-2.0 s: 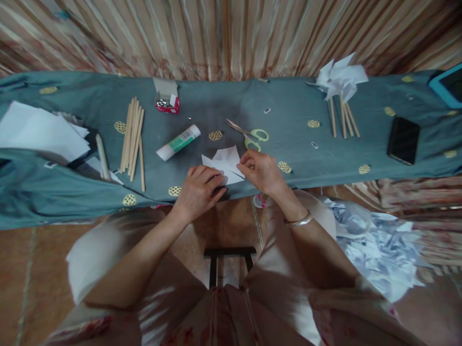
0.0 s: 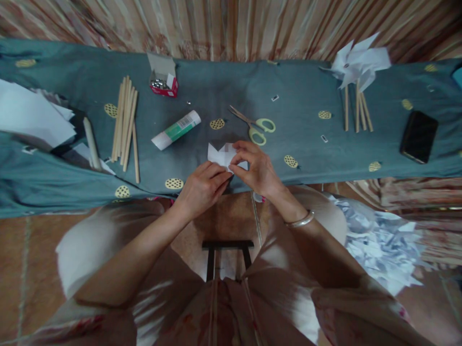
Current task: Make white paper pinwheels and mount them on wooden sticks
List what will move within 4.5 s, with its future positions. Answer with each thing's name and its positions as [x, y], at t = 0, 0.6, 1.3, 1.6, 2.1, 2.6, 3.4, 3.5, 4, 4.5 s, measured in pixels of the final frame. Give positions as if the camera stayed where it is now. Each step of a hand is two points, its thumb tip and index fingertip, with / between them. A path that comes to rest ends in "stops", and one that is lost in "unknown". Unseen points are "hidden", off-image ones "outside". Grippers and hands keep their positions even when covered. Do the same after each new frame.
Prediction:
left hand: [229, 180]/[233, 177] [229, 179]/[234, 176] [228, 179]/[233, 176] [228, 179]/[233, 176] [229, 179]/[233, 175] [228, 179]/[233, 176] [213, 169]/[221, 167] [211, 169]/[220, 166] [226, 180]/[228, 176] [223, 178]/[225, 177]
right hand: [231, 166]/[230, 167] [232, 166]/[230, 165] [233, 171]/[221, 168] [238, 169]/[224, 165] [238, 172]/[223, 166] [245, 157]/[235, 141] [249, 156]/[242, 153] [249, 159]/[242, 157] [247, 165]/[243, 163] [245, 171]/[240, 165]

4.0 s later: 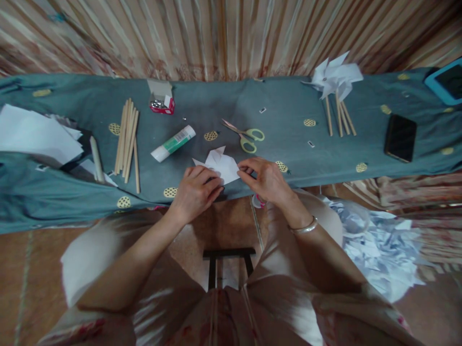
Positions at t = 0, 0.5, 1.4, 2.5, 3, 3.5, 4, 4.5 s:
left hand: [222, 187]/[223, 184] [218, 185]/[220, 184] [222, 189]/[227, 183] [223, 189]/[228, 185] [223, 189]/[227, 184] [216, 185]/[219, 182] [208, 169]/[212, 163] [213, 168]/[216, 169]
right hand: [240, 172]/[236, 171] [239, 178]/[233, 173] [228, 174]/[226, 179] [228, 180]/[225, 183] [229, 180]/[225, 186] [229, 182]/[224, 187] [230, 180]/[223, 182] [230, 179]/[221, 173]

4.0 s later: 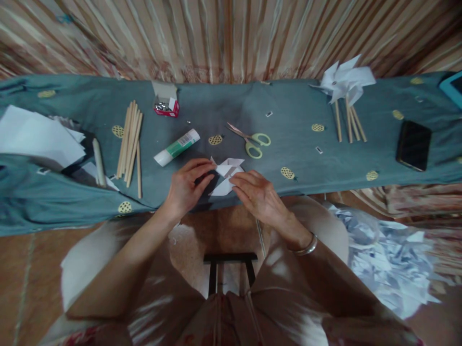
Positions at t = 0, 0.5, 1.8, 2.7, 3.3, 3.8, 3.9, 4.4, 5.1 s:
left hand: [212, 174]/[217, 168] [217, 174]/[220, 174] [217, 174]/[221, 174] [217, 175]/[221, 177] [217, 174]/[221, 174] [216, 174]/[221, 174] [217, 174]/[221, 174] stops
right hand: [235, 187]/[227, 188] [234, 185]/[225, 179] [235, 189]/[228, 185] [234, 191]/[226, 187] stops

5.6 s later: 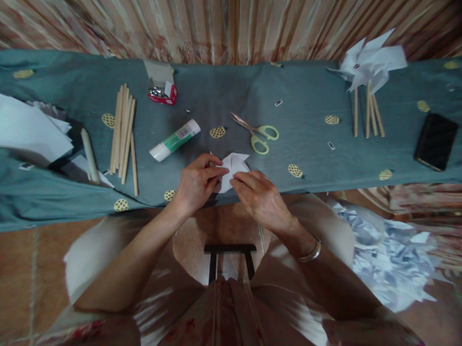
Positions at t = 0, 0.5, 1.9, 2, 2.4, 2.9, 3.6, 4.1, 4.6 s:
left hand: [217, 174]/[228, 173] [220, 175]/[229, 174] [222, 180]/[230, 177] [225, 181]/[231, 179] [226, 179]/[233, 177] [225, 177]/[232, 178] stops
right hand: [237, 189]/[228, 187] [237, 189]/[228, 186] [250, 178]/[240, 170] [253, 176]/[241, 168] [244, 184]/[236, 178] [235, 177]/[233, 177] [232, 174]/[233, 176] [232, 172]/[232, 175] [229, 170]/[230, 175]

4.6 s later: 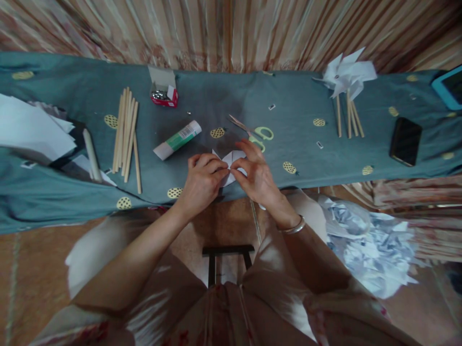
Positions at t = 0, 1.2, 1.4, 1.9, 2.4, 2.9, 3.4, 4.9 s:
right hand: [230, 168]/[230, 172] [229, 170]/[230, 167] [237, 164]/[237, 163] [250, 162]/[245, 162] [244, 168]/[238, 167] [241, 171]/[231, 168] [236, 170]/[230, 168] [235, 171]/[230, 170]

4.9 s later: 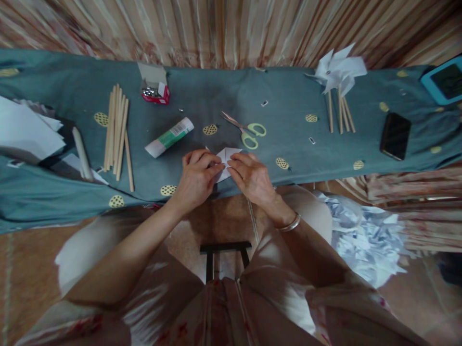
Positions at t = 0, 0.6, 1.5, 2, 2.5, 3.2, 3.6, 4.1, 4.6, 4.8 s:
folded white paper pinwheel: [225, 164] [226, 164] [225, 164] [225, 163] [225, 163] [227, 163] [225, 162] [225, 160] [223, 158] [223, 153]
right hand: [228, 168]/[224, 167] [228, 168]/[223, 168] [227, 166]/[224, 165] [227, 166]/[224, 166] [228, 163]/[227, 161] [227, 159]/[229, 150] [221, 159]/[227, 148] stops

